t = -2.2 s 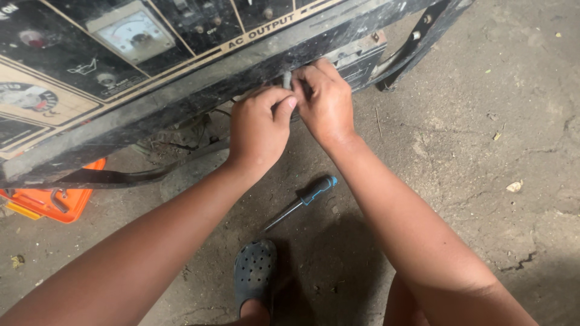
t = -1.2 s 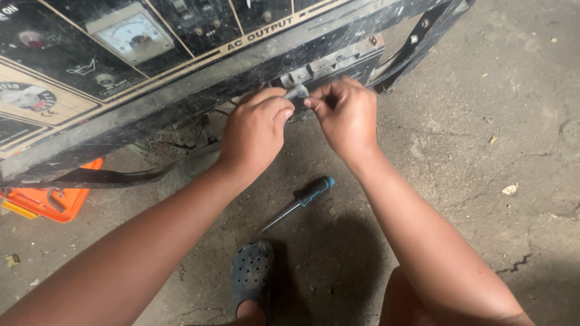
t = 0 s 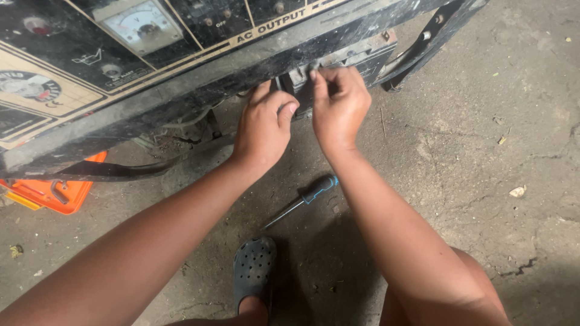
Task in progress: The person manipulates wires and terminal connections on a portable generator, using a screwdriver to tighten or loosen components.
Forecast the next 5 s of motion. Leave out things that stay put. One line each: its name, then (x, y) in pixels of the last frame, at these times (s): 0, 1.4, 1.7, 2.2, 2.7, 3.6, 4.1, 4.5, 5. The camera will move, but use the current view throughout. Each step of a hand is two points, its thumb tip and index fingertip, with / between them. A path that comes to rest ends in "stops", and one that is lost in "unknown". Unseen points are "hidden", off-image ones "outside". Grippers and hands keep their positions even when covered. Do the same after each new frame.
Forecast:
left hand: (293, 107)/(290, 104) (287, 87)/(289, 80) (291, 84)/(293, 78) (296, 94)/(290, 90) (296, 90)/(298, 83) (308, 80)/(311, 81) (315, 87)/(320, 86) (315, 88)/(318, 88) (311, 88)/(314, 84)
right hand: (316, 71)/(323, 79) (296, 92)/(303, 73) (297, 101)/(304, 72) (310, 103)/(306, 75) (313, 104)/(309, 72) (317, 110)/(314, 80) (351, 79)/(348, 83) (332, 90)/(330, 88) (322, 91)/(321, 91)

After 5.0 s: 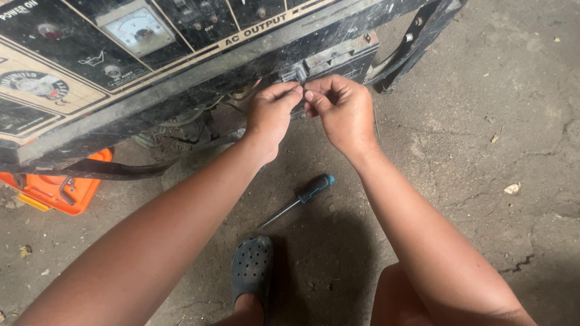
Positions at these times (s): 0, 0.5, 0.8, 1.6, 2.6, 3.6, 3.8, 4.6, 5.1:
grey battery cable terminal connector: (295, 74) (295, 76) (296, 77) (296, 76) (284, 78) (288, 93) (285, 97) (276, 87) (281, 93)
left hand: (299, 90)/(302, 86) (301, 90)/(304, 91) (302, 92)/(303, 91) (302, 93)/(302, 88) (290, 85)/(302, 96) (296, 98)/(303, 119) (297, 101)/(302, 125) (277, 99)/(277, 108) (271, 94)/(275, 94)
right hand: (307, 92)/(306, 92) (318, 85)/(311, 85) (317, 86)/(311, 87) (309, 92)/(311, 90) (291, 115)/(299, 104) (301, 96)/(291, 86) (297, 101)/(289, 91) (288, 90)/(281, 75) (296, 95)/(287, 83)

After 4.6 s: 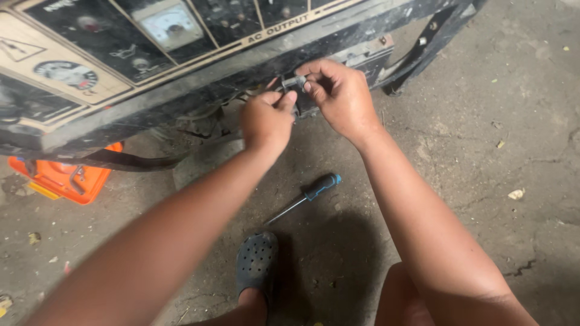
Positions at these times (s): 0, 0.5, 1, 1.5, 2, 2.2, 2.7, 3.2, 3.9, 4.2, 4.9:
grey battery cable terminal connector: (295, 82) (299, 88) (310, 72) (300, 80) (301, 79) (300, 79) (297, 78) (302, 75) stops
left hand: (293, 94)/(293, 103) (288, 90)/(292, 89) (300, 77)/(303, 76) (288, 82)/(298, 79) (287, 84)/(294, 80) (285, 78)/(291, 79) (288, 83)/(290, 79) (302, 77)/(297, 73) stops
right hand: (307, 85)/(302, 71) (314, 91)/(306, 79) (319, 78)/(318, 72) (314, 79)/(315, 76) (318, 69)/(321, 70) (313, 74)/(316, 72) (308, 80)/(309, 75) (308, 84)/(310, 80) stops

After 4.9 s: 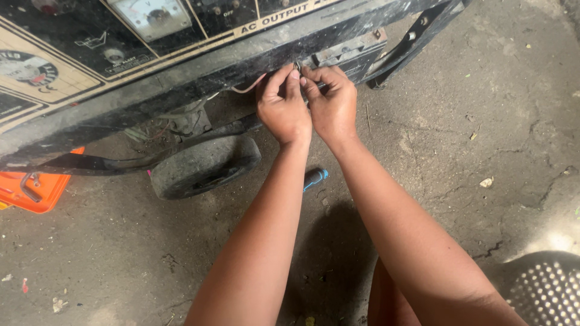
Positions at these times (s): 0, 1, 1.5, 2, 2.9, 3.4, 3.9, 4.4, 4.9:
grey battery cable terminal connector: (296, 69) (309, 64) (307, 64) (307, 64) (303, 64) (300, 67) (304, 62) stops
left hand: (294, 73)/(291, 66) (302, 62)/(292, 66) (302, 62)/(294, 65) (302, 61)/(293, 64) (297, 68)/(293, 63) (296, 68)/(291, 64) (303, 63)/(293, 62) (305, 61)/(297, 63) (298, 64)/(293, 61)
right hand: (303, 80)/(306, 75) (318, 69)/(315, 67) (314, 66)/(315, 63) (313, 70)/(315, 62) (312, 67)/(313, 62) (312, 68)/(312, 61) (308, 64)/(309, 61) (314, 60)/(313, 57) (313, 63)/(312, 56)

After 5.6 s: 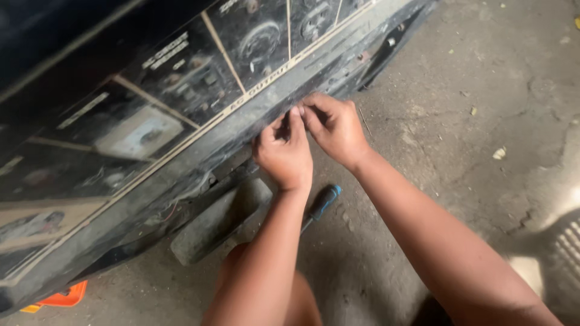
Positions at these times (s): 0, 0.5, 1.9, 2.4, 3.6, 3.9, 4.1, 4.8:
left hand: (296, 108)/(289, 117) (302, 117)/(293, 118) (304, 109)/(298, 117) (303, 117)/(292, 118) (300, 118)/(292, 121) stops
right hand: (302, 111)/(300, 107) (310, 114)/(311, 107) (313, 117)/(317, 112) (313, 113)/(314, 104) (319, 118)/(323, 116) (320, 115)/(320, 109) (319, 115)/(323, 111) (308, 114)/(310, 108)

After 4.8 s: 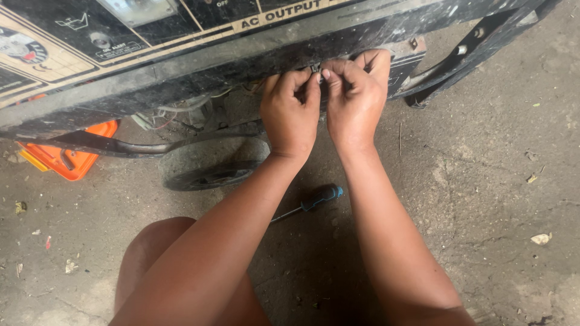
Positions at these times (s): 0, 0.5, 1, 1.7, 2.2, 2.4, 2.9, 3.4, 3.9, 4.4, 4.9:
left hand: (317, 77)/(308, 77) (317, 76)/(308, 77) (321, 72)/(310, 78) (320, 69)/(311, 75) (315, 74)/(311, 74) (315, 76)/(310, 74) (315, 75)/(311, 71) (336, 62)/(314, 74) (312, 75)/(311, 68) (330, 62)/(317, 67) (329, 58)/(322, 66)
right hand: (327, 72)/(330, 65) (326, 74)/(329, 66) (325, 73)/(330, 71) (324, 76)/(330, 69) (344, 78)/(349, 75) (334, 80)/(340, 80) (326, 87)/(324, 73) (319, 89)/(315, 89) (320, 90)/(319, 78) (318, 91)/(314, 88) (317, 92)/(317, 85)

